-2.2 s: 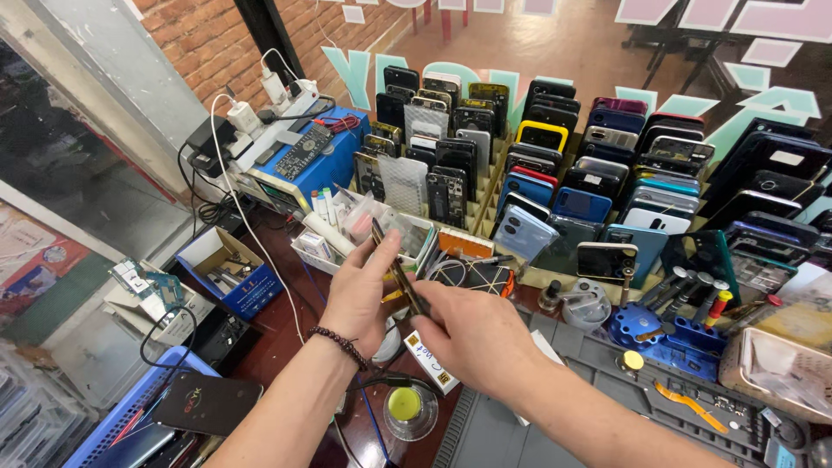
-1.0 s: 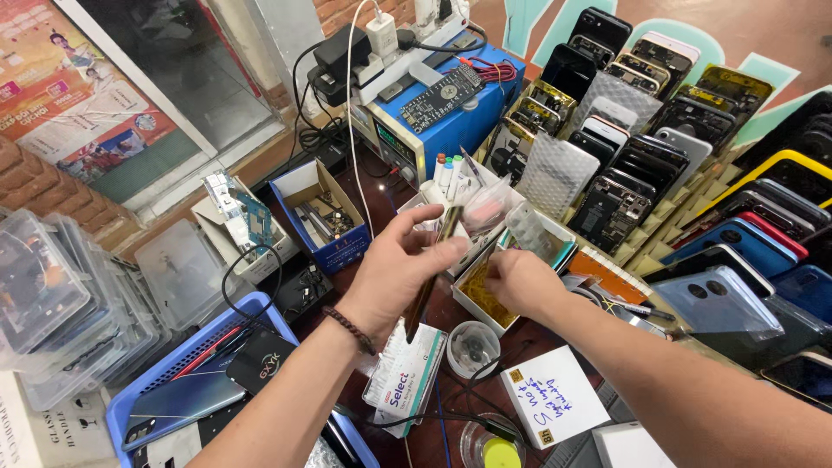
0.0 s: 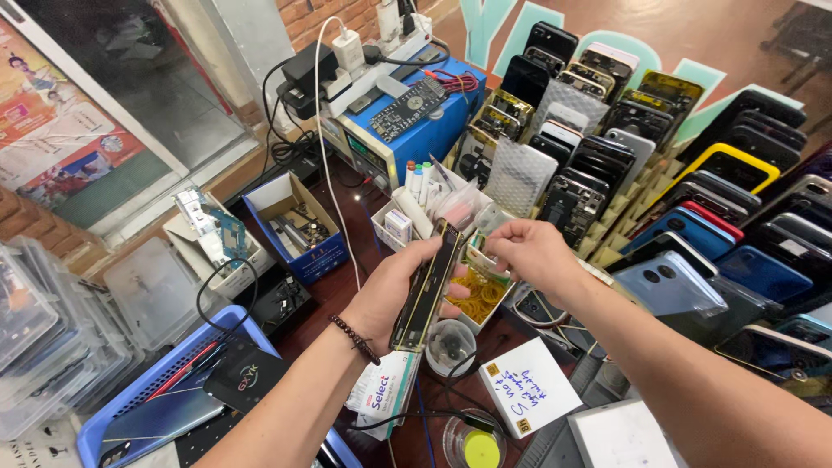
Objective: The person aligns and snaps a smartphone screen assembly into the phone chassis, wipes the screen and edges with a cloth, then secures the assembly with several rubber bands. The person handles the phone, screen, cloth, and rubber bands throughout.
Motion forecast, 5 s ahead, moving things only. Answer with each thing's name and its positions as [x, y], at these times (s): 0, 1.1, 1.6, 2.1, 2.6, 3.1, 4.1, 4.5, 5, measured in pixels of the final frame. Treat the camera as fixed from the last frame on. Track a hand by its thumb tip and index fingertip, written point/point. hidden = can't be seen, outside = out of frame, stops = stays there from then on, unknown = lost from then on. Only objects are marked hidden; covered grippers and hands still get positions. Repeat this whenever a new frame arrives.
black smartphone with screen assembly banded on: [426, 289] [576, 351] [586, 353] [578, 354] [563, 325] [594, 335] [413, 355] [414, 343] [406, 325]
single yellow rubber band: [484, 244] [644, 279] [654, 274] [652, 290] [675, 314] [686, 346] [461, 292] [458, 279] [460, 270]
left hand: [432, 239]/[456, 256] [624, 302]/[632, 301] [636, 291]/[637, 302] [628, 289]/[629, 291] [604, 256]/[615, 259] [640, 251]/[666, 255] [450, 324]/[452, 339] [449, 301]/[452, 312] [434, 282]/[443, 292]
right hand: [488, 244]/[487, 248] [662, 290]/[651, 296] [675, 295]/[670, 300] [708, 302]/[699, 310] [778, 397]/[765, 435] outside/[770, 349] [463, 273]/[450, 270] [472, 258]/[461, 251] [469, 260]/[463, 254]

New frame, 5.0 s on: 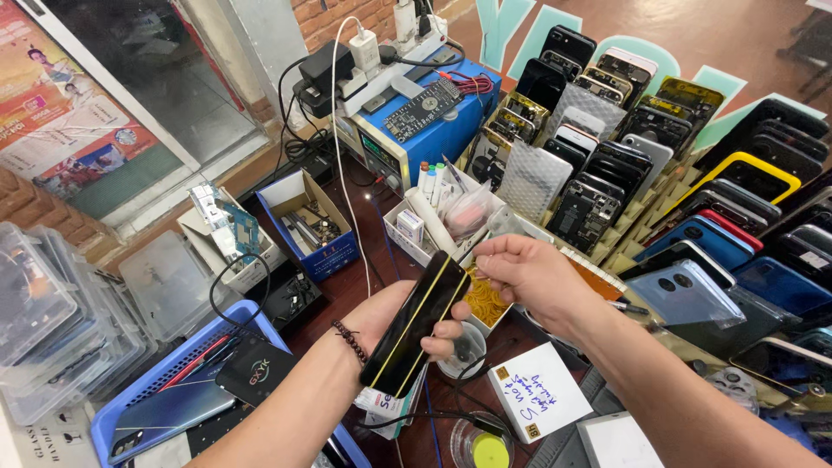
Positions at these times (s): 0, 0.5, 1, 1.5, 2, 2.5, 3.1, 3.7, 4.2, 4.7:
black smartphone with screen assembly banded on: [416, 324] [407, 299] [429, 291] [377, 301] [379, 295] [451, 293] [677, 432] outside outside outside
bunch of yellow rubber bands: hidden hidden hidden hidden [474, 280] [554, 278] outside outside outside outside
left hand: [444, 282]/[454, 292] [411, 240]/[447, 259] [427, 240]/[480, 235] [366, 245]/[407, 253] [368, 244]/[401, 250] [452, 241]/[494, 261] [710, 368]/[743, 409] outside outside outside
right hand: [481, 261]/[475, 255] [471, 235]/[468, 241] [516, 243]/[515, 249] [475, 284]/[470, 281] [474, 278]/[476, 270] [567, 281]/[563, 288] outside outside unknown

